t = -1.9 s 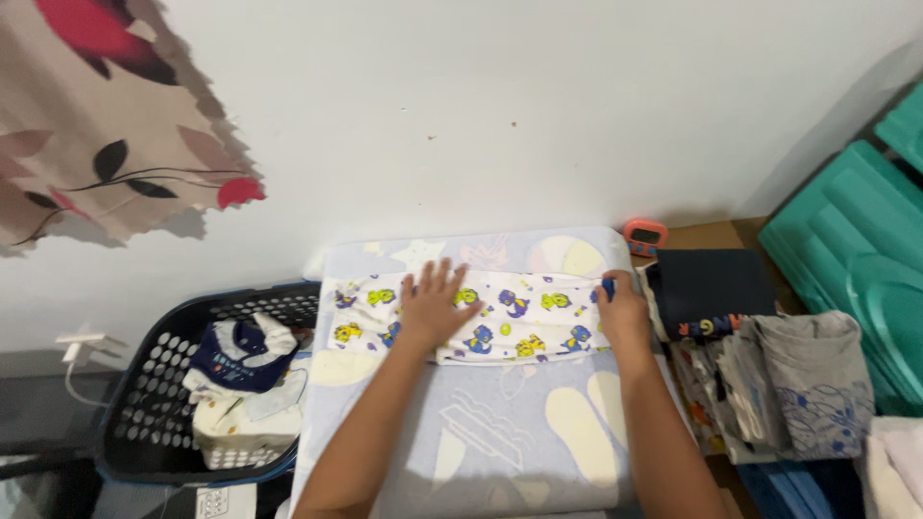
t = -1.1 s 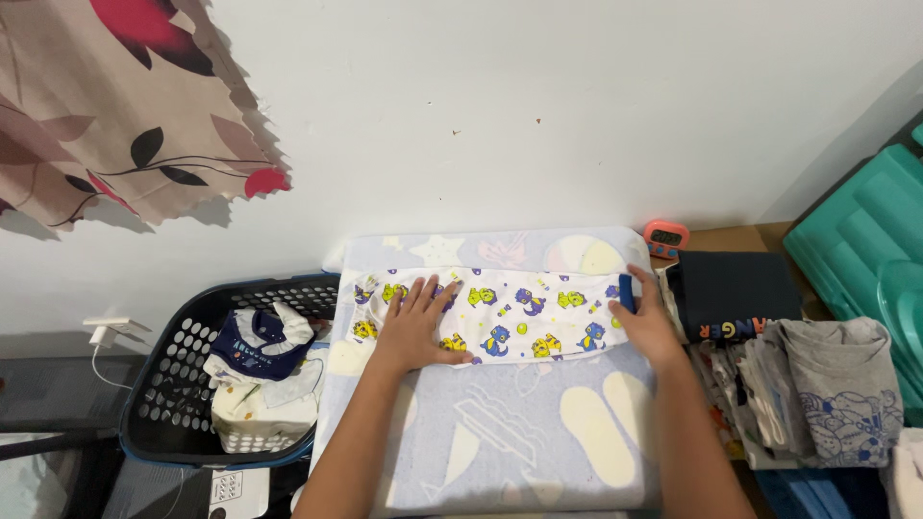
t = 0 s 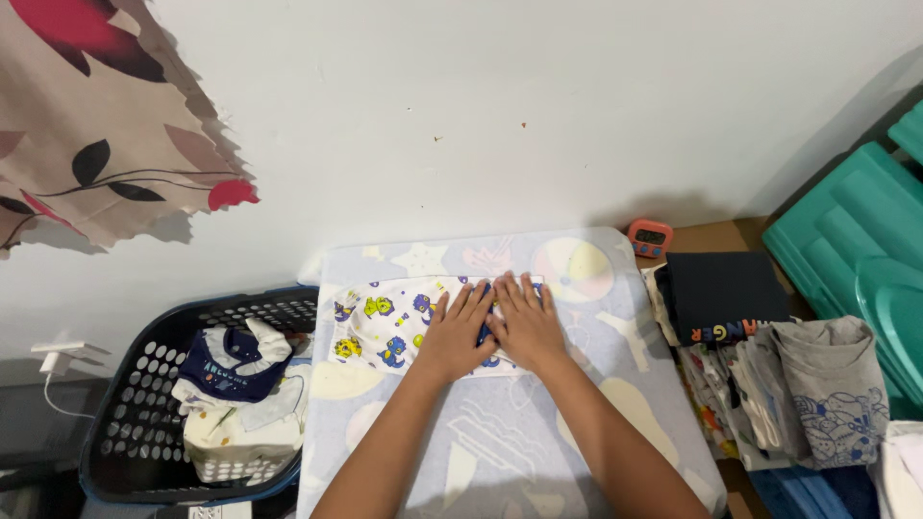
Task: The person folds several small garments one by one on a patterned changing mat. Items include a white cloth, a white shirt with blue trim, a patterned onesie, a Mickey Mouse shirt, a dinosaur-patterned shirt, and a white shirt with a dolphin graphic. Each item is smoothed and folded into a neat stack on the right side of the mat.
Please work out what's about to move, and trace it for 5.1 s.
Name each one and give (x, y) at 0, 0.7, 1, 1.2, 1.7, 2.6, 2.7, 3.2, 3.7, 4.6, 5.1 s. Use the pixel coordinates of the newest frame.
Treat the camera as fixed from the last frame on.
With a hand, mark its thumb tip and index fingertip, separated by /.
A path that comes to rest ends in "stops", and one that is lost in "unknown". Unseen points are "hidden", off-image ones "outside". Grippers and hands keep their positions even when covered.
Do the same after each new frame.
white dinosaur-print baby pants: (437, 326) (438, 325) (474, 333) (472, 337) (457, 323) (453, 331) (455, 332) (453, 334) (455, 329) (546, 335) (692, 264)
left hand: (493, 339)/(490, 289) (486, 339)/(485, 290) (522, 338)/(515, 298) (511, 327)/(520, 302) (431, 313)/(462, 294) (473, 325)/(452, 292) (471, 327)/(449, 292) (491, 383)/(440, 301) (388, 340)/(420, 296) (498, 302)/(541, 301) (640, 279)/(611, 234)
right hand: (492, 317)/(502, 281) (524, 322)/(544, 325) (556, 310)/(552, 309) (527, 306)/(527, 304) (441, 348)/(435, 317) (461, 331)/(462, 296) (461, 330)/(468, 292) (476, 309)/(497, 280) (479, 316)/(490, 309) (584, 310)/(581, 285) (722, 218)/(737, 188)

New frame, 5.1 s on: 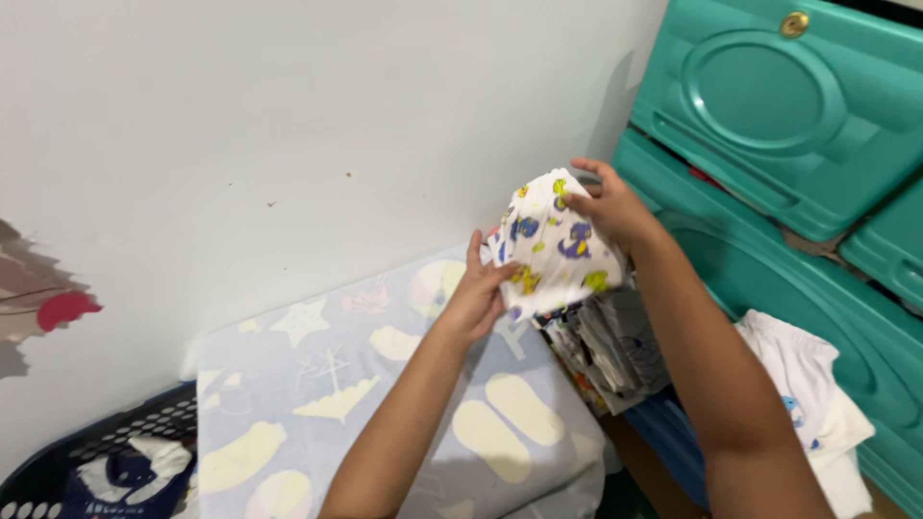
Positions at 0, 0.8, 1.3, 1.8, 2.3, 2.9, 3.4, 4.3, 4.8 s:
white dinosaur-print baby pants: (557, 248) (565, 264) (563, 270) (593, 257) stops
white cloth with blue Mickey Mouse panel: outside outside outside outside outside (162, 501) outside (250, 386) (320, 339)
left hand: (513, 272)/(484, 239) (591, 299)/(560, 252) (546, 351)/(527, 291) (308, 372)/(287, 342) (242, 496)/(233, 483) (229, 495)/(225, 499) (77, 453)/(104, 424) (282, 299)/(280, 273) (316, 361)/(322, 351)
right hand: (567, 203)/(574, 175) (559, 262)/(557, 237) (564, 261)/(571, 232) (384, 311)/(373, 279) (380, 318)/(373, 303) (386, 318)/(377, 305) (380, 318)/(372, 305) (351, 297)/(322, 308) (435, 315)/(410, 285)

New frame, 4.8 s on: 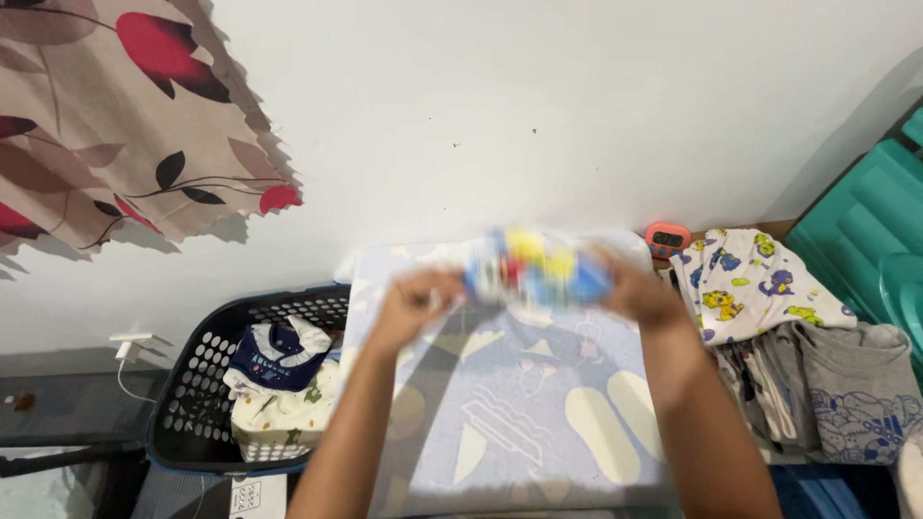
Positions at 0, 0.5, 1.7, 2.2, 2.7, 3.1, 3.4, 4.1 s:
white cloth with blue Mickey Mouse panel: (534, 271) (523, 343) (500, 266) (492, 329) (487, 330) (489, 331) (492, 330) (497, 302)
left hand: (453, 300)/(461, 292) (470, 355)/(469, 333) (452, 305)/(455, 288) (499, 349)/(495, 322) (487, 338)/(452, 298) (445, 329)/(416, 302) (451, 328)/(434, 326) (454, 338)/(443, 333)
right hand: (572, 289)/(553, 255) (572, 323)/(564, 318) (579, 279)/(568, 265) (494, 326)/(478, 309) (491, 314)/(503, 278) (517, 299)/(527, 278) (517, 303)/(533, 304) (549, 314)/(547, 307)

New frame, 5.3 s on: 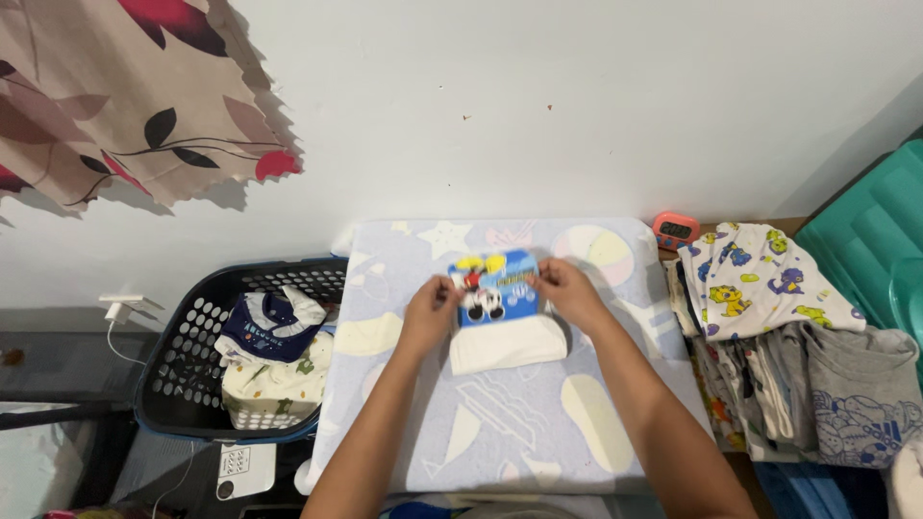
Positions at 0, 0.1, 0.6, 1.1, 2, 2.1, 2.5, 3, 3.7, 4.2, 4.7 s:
white cloth with blue Mickey Mouse panel: (503, 313) (499, 292) (498, 273) (503, 274) (503, 289) (503, 288) (504, 289) (492, 288) (501, 300) (556, 295) (761, 247)
left hand: (463, 291)/(455, 294) (458, 267)/(451, 267) (456, 245)/(431, 228) (471, 271)/(457, 236) (469, 288)/(451, 266) (475, 285)/(450, 259) (473, 282)/(474, 257) (491, 303)/(474, 268) (467, 285)/(448, 264) (536, 300)/(520, 258) (721, 265)/(735, 234)
right hand: (528, 279)/(529, 278) (528, 256)/(528, 255) (523, 231)/(531, 223) (523, 269)/(533, 255) (540, 275)/(550, 287) (534, 273)/(543, 279) (528, 276)/(524, 258) (498, 299)/(505, 267) (529, 278)/(550, 271) (589, 291)/(613, 268) (854, 262)/(863, 248)

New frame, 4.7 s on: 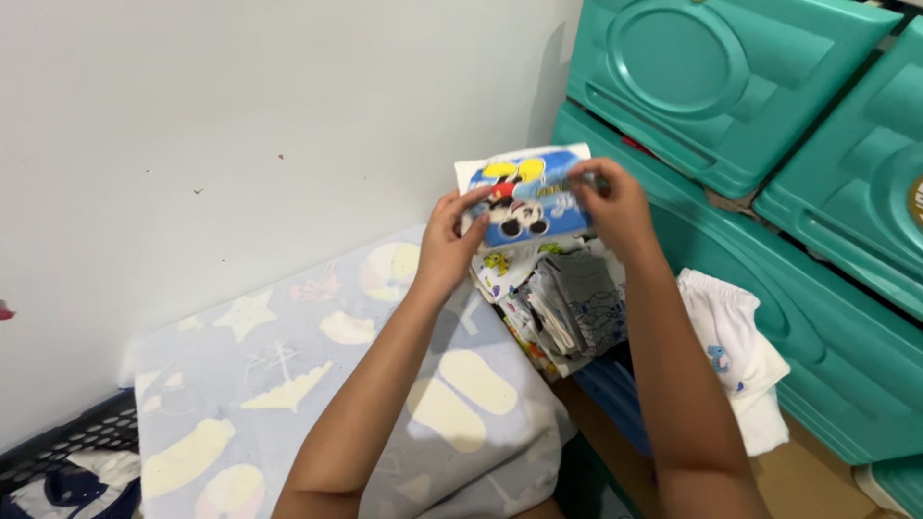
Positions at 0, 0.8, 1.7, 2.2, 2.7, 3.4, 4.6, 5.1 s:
white cloth with blue Mickey Mouse panel: (525, 198) (548, 215) hidden hidden (546, 219) stops
cream tank top with green print and blue trim: outside outside outside outside (48, 493) (350, 344) (223, 298) (236, 341)
left hand: (487, 226)/(486, 197) (382, 315)/(386, 304) (164, 460)/(152, 455) (230, 497)/(210, 497) (36, 479)/(44, 467) (183, 366)/(217, 350) (44, 263)/(50, 261) (189, 264)/(210, 264)
right hand: (572, 186)/(573, 174) (490, 240)/(513, 195) (316, 332)/(306, 313) (319, 328)/(307, 315) (315, 330)/(303, 318) (386, 266)/(374, 270) (358, 233)/(350, 219) (266, 280)/(242, 227)

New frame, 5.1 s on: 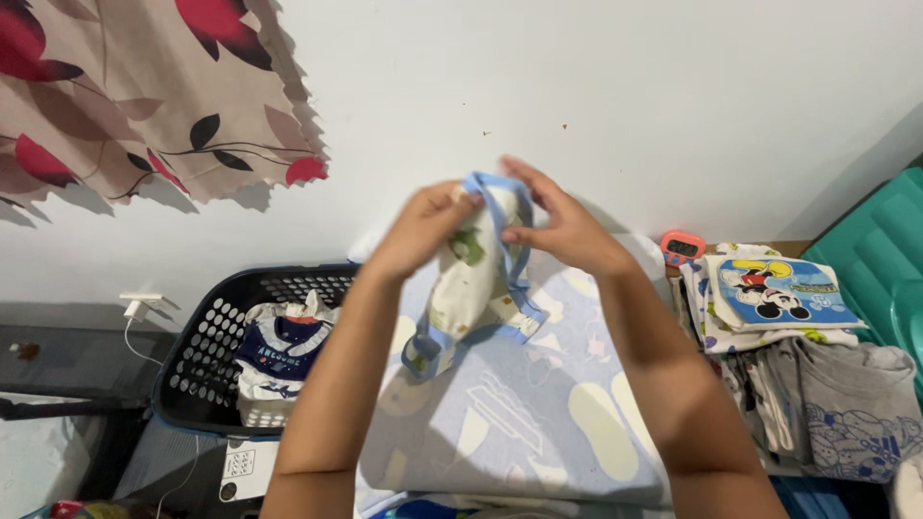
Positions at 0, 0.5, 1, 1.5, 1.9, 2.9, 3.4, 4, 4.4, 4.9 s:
cream tank top with green print and blue trim: (470, 274) (578, 241) (536, 195) (490, 285) (491, 325) (486, 327) (497, 340) (497, 337) (496, 334) (524, 282)
left hand: (466, 195)/(476, 201) (473, 304)/(473, 290) (366, 160)/(373, 164) (340, 316)/(355, 317) (371, 277)/(362, 272) (426, 268)/(417, 254) (440, 278)/(440, 275) (446, 278)/(435, 271) (439, 261)/(431, 255) (435, 200)/(430, 183)
right hand: (512, 235)/(510, 181) (632, 152)/(628, 138) (660, 92)/(652, 90) (626, 339)/(604, 328) (589, 258)/(584, 254) (534, 254)/(540, 244) (572, 271)/(566, 271) (549, 291)/(558, 281) (556, 279)/(560, 273) (678, 192)/(673, 193)

